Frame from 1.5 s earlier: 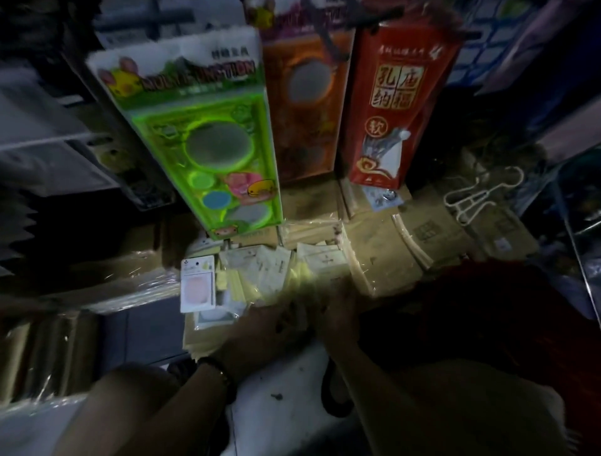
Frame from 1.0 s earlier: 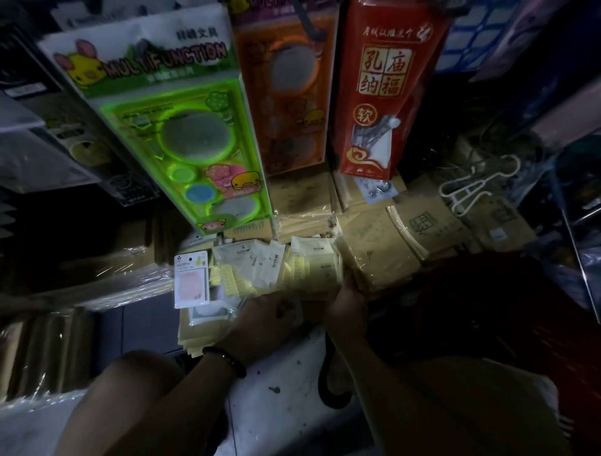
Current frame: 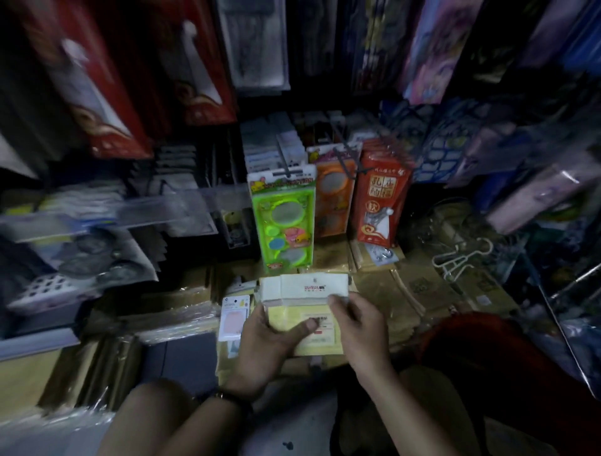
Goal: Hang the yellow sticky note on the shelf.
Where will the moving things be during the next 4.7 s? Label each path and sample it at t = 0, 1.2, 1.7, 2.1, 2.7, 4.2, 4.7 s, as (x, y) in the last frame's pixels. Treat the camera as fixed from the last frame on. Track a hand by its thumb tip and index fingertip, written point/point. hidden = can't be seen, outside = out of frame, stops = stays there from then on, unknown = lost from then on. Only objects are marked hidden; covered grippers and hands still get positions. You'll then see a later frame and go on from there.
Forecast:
yellow sticky note pack: (312, 315) outside hidden hidden hidden hidden hidden
yellow sticky note pack: (272, 303) hidden hidden hidden outside hidden hidden

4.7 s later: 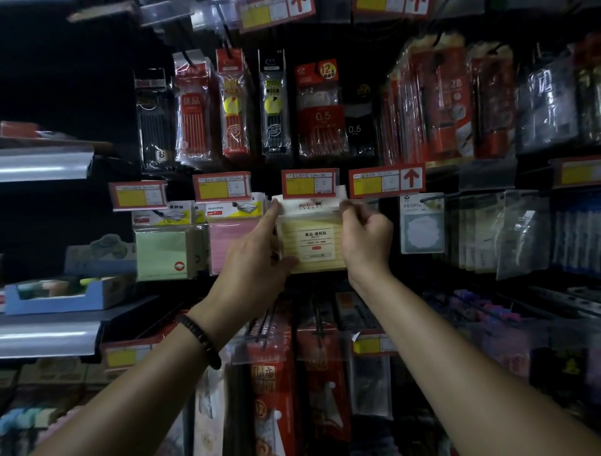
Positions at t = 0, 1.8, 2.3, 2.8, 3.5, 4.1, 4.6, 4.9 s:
yellow sticky note pack: hidden outside outside outside outside outside (317, 284) (310, 245)
yellow sticky note pack: hidden hidden hidden hidden outside outside (217, 399) (238, 333)
left hand: (294, 257)/(278, 196) outside outside outside outside outside/(298, 425) (244, 362)/(292, 253) (247, 320)/(283, 212)

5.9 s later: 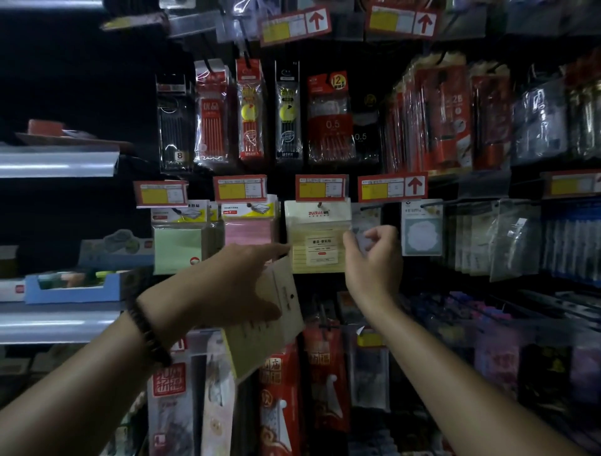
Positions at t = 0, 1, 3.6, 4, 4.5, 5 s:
yellow sticky note pack: (265, 320) (320, 238) hidden hidden hidden hidden
left hand: (273, 307)/(293, 240) (299, 272)/(291, 209) outside outside outside outside
right hand: (348, 232)/(363, 237) (347, 213)/(344, 215) outside outside outside outside

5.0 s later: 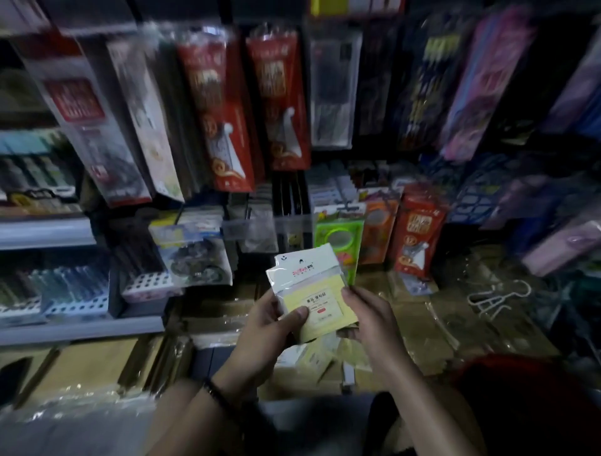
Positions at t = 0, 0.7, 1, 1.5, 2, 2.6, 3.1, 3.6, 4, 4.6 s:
pink sticky note pack: (284, 259) (436, 57) outside outside outside outside stops
yellow sticky note pack: (313, 293) (300, 112) (293, 5) outside outside outside outside outside outside outside
left hand: (304, 312)/(300, 294) (305, 98)/(302, 11) outside outside outside outside outside outside outside outside
right hand: (343, 290)/(333, 292) (465, 60)/(453, 58) outside outside outside outside outside outside outside outside

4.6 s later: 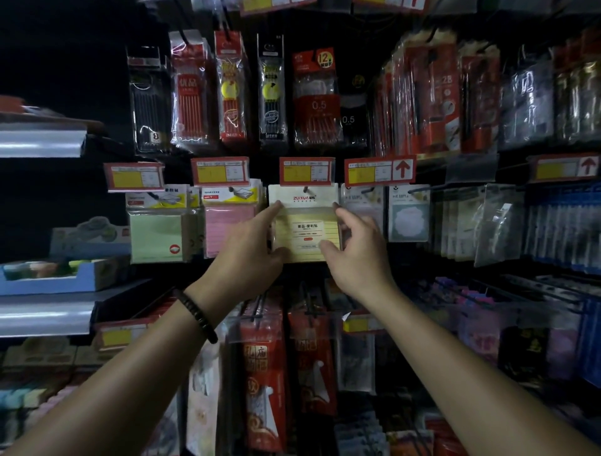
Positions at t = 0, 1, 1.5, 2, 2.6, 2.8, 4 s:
yellow sticky note pack: hidden outside outside outside outside outside (339, 288)
yellow sticky note pack: hidden hidden hidden hidden outside outside (254, 347)
left hand: (284, 249)/(278, 197) outside outside outside outside outside (260, 348)/(249, 246)
right hand: (323, 238)/(338, 204) outside outside outside outside outside (356, 289)/(355, 250)

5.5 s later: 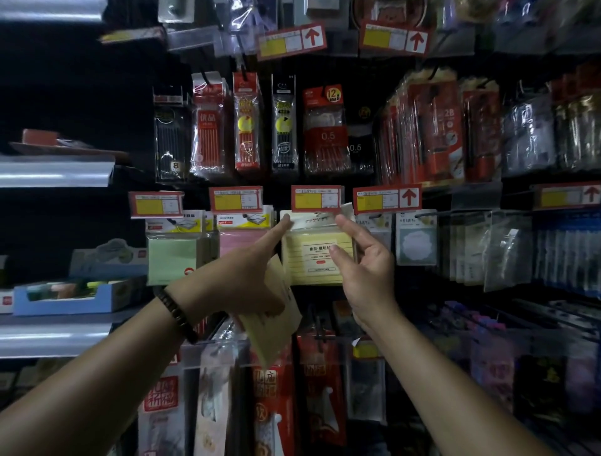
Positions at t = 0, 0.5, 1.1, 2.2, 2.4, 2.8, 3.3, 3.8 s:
yellow sticky note pack: (318, 246) (316, 247) (315, 246) (312, 232) (312, 232) hidden hidden hidden
yellow sticky note pack: (270, 318) (268, 320) (271, 317) (299, 300) (316, 271) (318, 249) stops
left hand: (277, 306)/(290, 212) (274, 311)/(291, 209) (280, 301)/(295, 210) (291, 299)/(282, 239) (308, 280)/(295, 229) (305, 269)/(290, 216) (306, 266)/(286, 212) (300, 279)/(285, 219)
right hand: (333, 248)/(337, 218) (333, 251)/(338, 221) (331, 243)/(335, 216) (325, 275)/(317, 287) (345, 243)/(333, 260) (344, 222)/(337, 241) (340, 213)/(332, 230) (342, 243)/(357, 247)

